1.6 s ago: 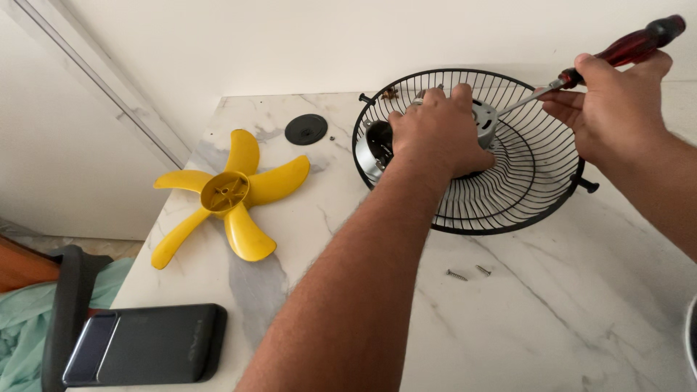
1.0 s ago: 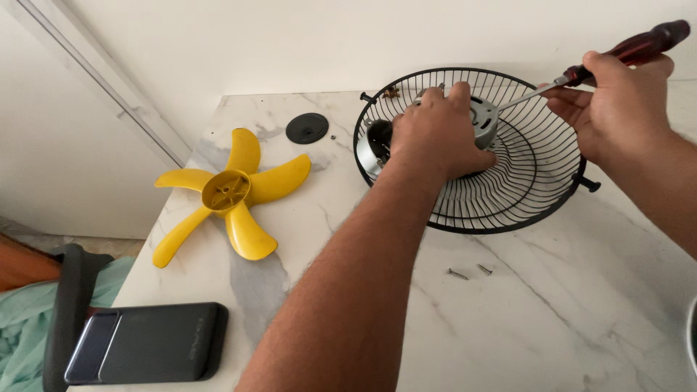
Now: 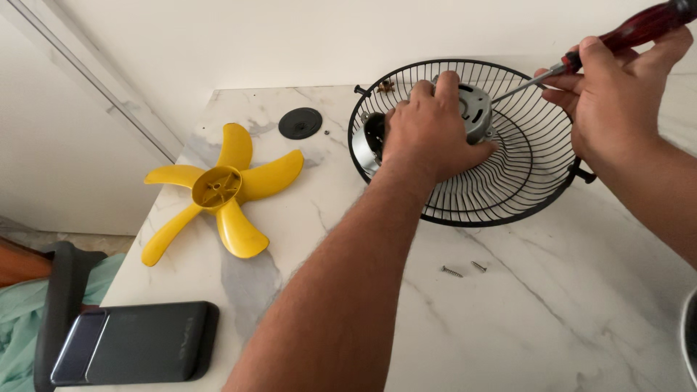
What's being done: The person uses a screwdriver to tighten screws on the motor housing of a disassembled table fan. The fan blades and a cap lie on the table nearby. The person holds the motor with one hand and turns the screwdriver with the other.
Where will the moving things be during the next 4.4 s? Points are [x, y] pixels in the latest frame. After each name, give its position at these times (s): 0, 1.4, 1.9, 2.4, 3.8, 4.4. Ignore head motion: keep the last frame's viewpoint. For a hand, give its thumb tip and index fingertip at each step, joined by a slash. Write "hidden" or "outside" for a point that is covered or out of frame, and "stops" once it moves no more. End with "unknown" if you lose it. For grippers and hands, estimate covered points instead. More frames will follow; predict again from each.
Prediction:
red-handled screwdriver: [588, 54] [583, 59] [582, 54] [574, 64] [582, 58] [585, 54]
gray metal fan motor: [462, 112] [457, 116] [456, 116] [462, 119] [446, 116] [450, 114]
left hand: [493, 152]/[448, 86] [488, 135]/[439, 84] [490, 125]/[434, 90] [491, 135]/[450, 87] [482, 134]/[422, 78] [483, 141]/[433, 92]
right hand: [590, 51]/[642, 27] [589, 54]/[625, 44] [591, 49]/[623, 36] [570, 55]/[601, 43] [591, 50]/[611, 45] [601, 42]/[617, 40]

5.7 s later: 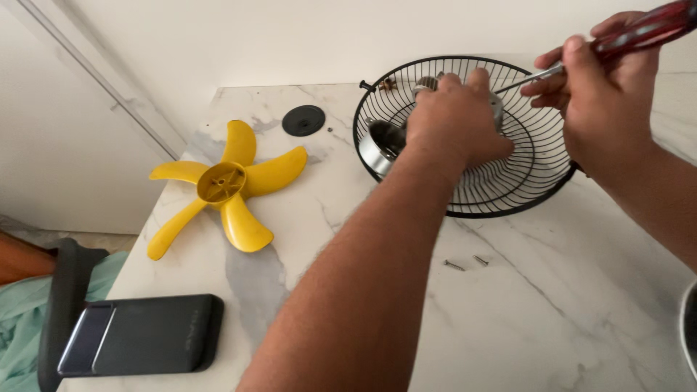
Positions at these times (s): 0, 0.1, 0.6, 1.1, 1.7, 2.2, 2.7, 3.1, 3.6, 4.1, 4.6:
red-handled screwdriver: [597, 50] [598, 50] [598, 53] [596, 51] [585, 46] [584, 50] [582, 51] [580, 54] [581, 54] [581, 52] [578, 43]
gray metal fan motor: [473, 111] [465, 109] [459, 109] stops
left hand: [508, 153]/[476, 77] [500, 147]/[465, 79] [496, 132]/[450, 73] [498, 134]/[450, 71] [498, 140]/[458, 75] [501, 131]/[453, 71] stops
right hand: [578, 52]/[592, 44] [599, 37]/[608, 38] [609, 31]/[604, 35] [614, 27]/[601, 34] [589, 54]/[593, 28] [605, 44]/[586, 30] [597, 38]/[586, 27] [585, 29]/[571, 50] [589, 31]/[568, 49] [588, 26]/[568, 48] [575, 34]/[566, 41]

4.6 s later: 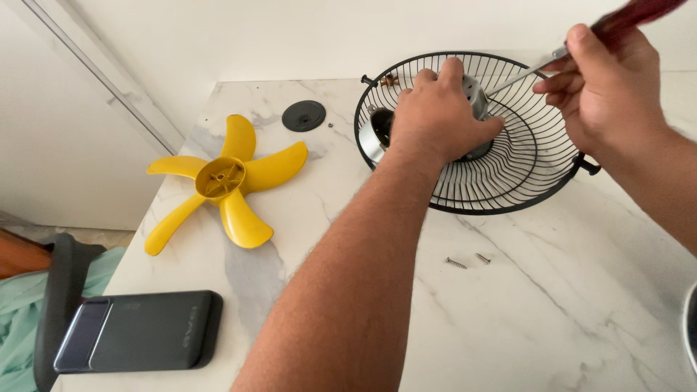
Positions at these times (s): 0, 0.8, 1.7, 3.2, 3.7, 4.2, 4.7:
red-handled screwdriver: [583, 41] [588, 47] [586, 50] [586, 71] [593, 73] [600, 75] [594, 72]
gray metal fan motor: [460, 105] [460, 107] [461, 107] [458, 114] [459, 112] [471, 114] [468, 113]
left hand: [502, 128]/[452, 68] [501, 132]/[453, 69] [502, 131]/[453, 72] [498, 137]/[452, 82] [502, 140]/[460, 83] [501, 150]/[472, 92] [499, 148]/[472, 93]
right hand: [580, 32]/[570, 39] [599, 47]/[582, 35] [582, 40]/[575, 45] [626, 61]/[615, 49] [616, 44]/[606, 60] [627, 43]/[620, 66] [672, 26]/[650, 40]

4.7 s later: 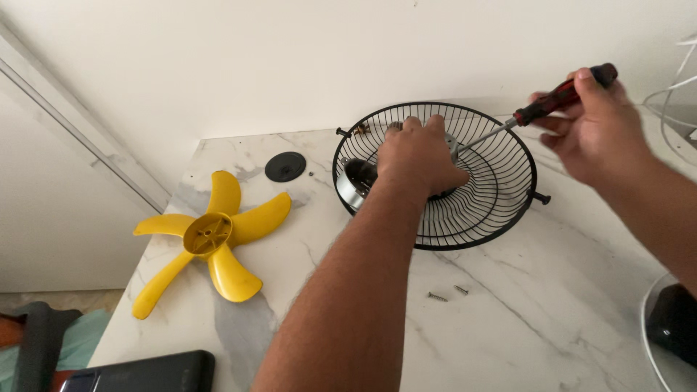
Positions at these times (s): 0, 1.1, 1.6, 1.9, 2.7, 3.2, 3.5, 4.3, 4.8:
red-handled screwdriver: [534, 111] [528, 133] stops
left hand: [462, 181]/[433, 133] [466, 161]/[444, 119] [463, 155]/[442, 118] [463, 155]/[438, 119] stops
right hand: [587, 74]/[573, 84] [577, 111]/[563, 117] [571, 107]/[558, 116] [580, 115]/[562, 109] [570, 108]/[569, 98] [578, 109]/[569, 104] [577, 109]/[561, 113] [564, 102]/[557, 106] [571, 101]/[560, 113]

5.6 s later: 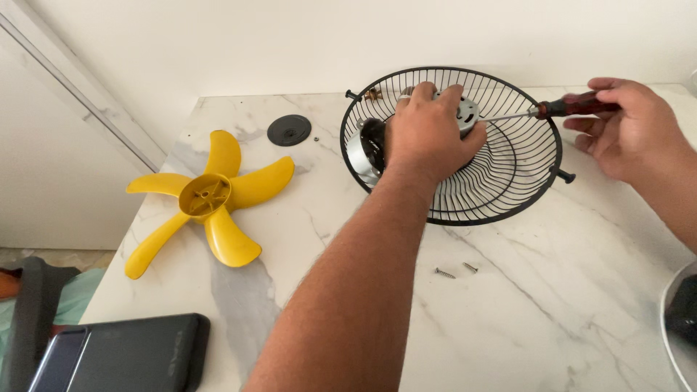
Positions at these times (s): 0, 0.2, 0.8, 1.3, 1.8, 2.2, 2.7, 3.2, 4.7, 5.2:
right hand: [606, 94]/[592, 86] [599, 84]/[596, 87] [605, 82]/[597, 84] [608, 89]/[589, 96] [612, 90]/[595, 83] [614, 96]/[596, 86] [609, 91]/[588, 85] [610, 101]/[595, 83] [615, 87]/[594, 84] [613, 78]/[591, 88]

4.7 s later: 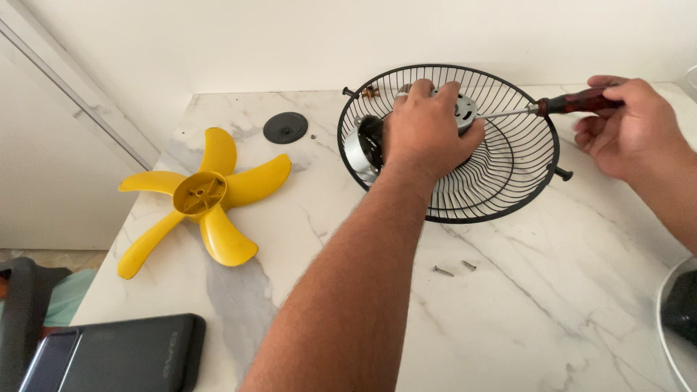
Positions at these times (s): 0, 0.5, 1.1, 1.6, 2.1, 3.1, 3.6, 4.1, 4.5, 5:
right hand: [611, 85]/[590, 82] [609, 77]/[587, 86] [627, 75]/[588, 92] [610, 82]/[585, 81] [612, 79]/[591, 91] [603, 83]/[587, 89] [598, 84]/[590, 87] [602, 80]/[588, 89] [601, 81]/[587, 93] [595, 81]/[585, 92]

